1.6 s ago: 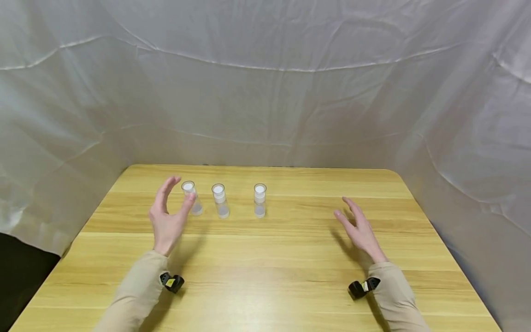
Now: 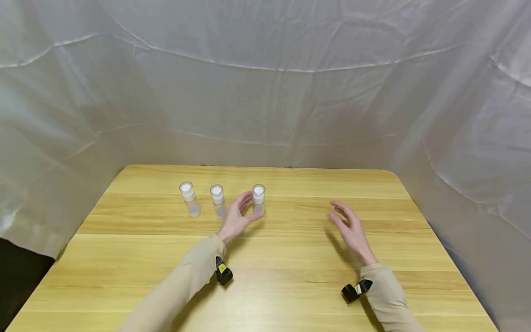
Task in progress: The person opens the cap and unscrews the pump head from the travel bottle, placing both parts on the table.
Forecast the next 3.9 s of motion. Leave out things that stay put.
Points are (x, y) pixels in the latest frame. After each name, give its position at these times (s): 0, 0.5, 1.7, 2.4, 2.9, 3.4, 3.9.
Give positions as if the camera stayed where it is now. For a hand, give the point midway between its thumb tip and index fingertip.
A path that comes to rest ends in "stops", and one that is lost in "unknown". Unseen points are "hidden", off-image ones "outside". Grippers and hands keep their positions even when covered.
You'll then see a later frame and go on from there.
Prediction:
clear travel bottle: (259, 207) (258, 206) (263, 220) (271, 236) stops
clear plastic cap: (259, 191) (259, 191) (263, 204) (271, 222) stops
white pump head: (259, 195) (259, 195) (263, 208) (271, 225) stops
left hand: (258, 202) (263, 204) (271, 219) (280, 239) stops
right hand: (332, 208) (331, 209) (328, 209) (306, 215) (289, 226) (277, 230) (273, 229)

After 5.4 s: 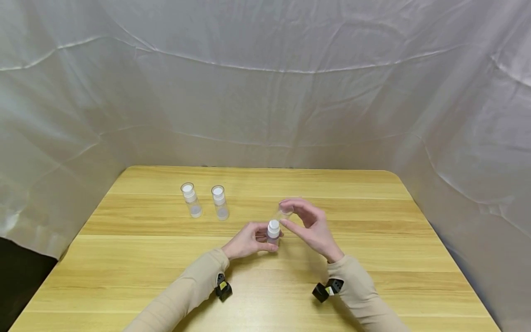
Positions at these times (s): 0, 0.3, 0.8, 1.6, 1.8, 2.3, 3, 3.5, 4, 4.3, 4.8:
clear plastic cap: (286, 211) (302, 204) (321, 201) (326, 208) (327, 210) (328, 212) (326, 214) stops
right hand: (284, 215) (300, 208) (319, 203) (324, 208) (325, 210) (326, 211) (326, 213) (326, 213) (321, 202) (301, 205) (272, 229)

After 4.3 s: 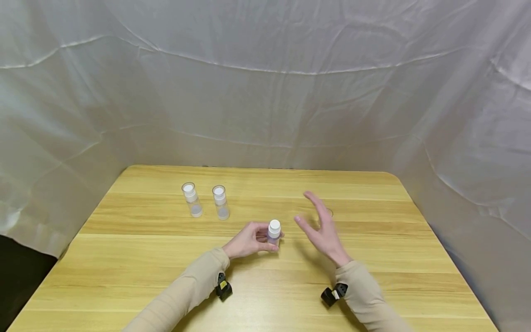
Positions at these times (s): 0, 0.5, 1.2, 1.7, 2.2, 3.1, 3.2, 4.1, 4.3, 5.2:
right hand: (302, 205) (273, 229) stops

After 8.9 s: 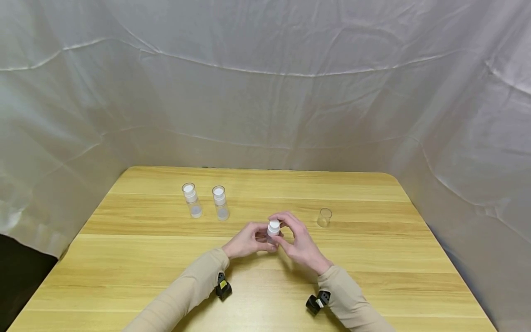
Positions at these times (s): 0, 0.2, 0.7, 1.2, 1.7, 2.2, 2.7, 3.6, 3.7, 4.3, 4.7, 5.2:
white pump head: (274, 227) (273, 227) (274, 227) (274, 227) (276, 223) (283, 217) (291, 217) (292, 216) (292, 216) (296, 217) stops
right hand: (272, 229) (271, 229) (273, 228) (272, 229) (276, 224) (285, 216) (294, 217) (296, 213) (295, 213) (299, 214) (299, 214) (302, 219)

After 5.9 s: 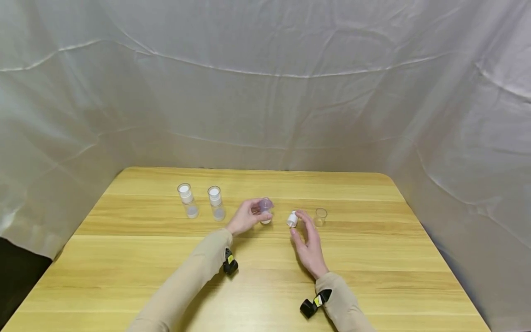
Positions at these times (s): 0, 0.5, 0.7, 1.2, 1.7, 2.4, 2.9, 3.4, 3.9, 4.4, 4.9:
capped travel bottle with white pump: (217, 203) (217, 203) (217, 203) (217, 203) (217, 203) (217, 203) (217, 203) (217, 203) (216, 203) (218, 207) (242, 221)
left hand: (274, 209) (272, 207) (272, 208) (270, 204) (250, 194) (216, 197) (217, 202) (221, 204) (224, 205) (227, 209) (252, 225)
right hand: (294, 221) (295, 229) (299, 234) (302, 242) (290, 235) (292, 229) stops

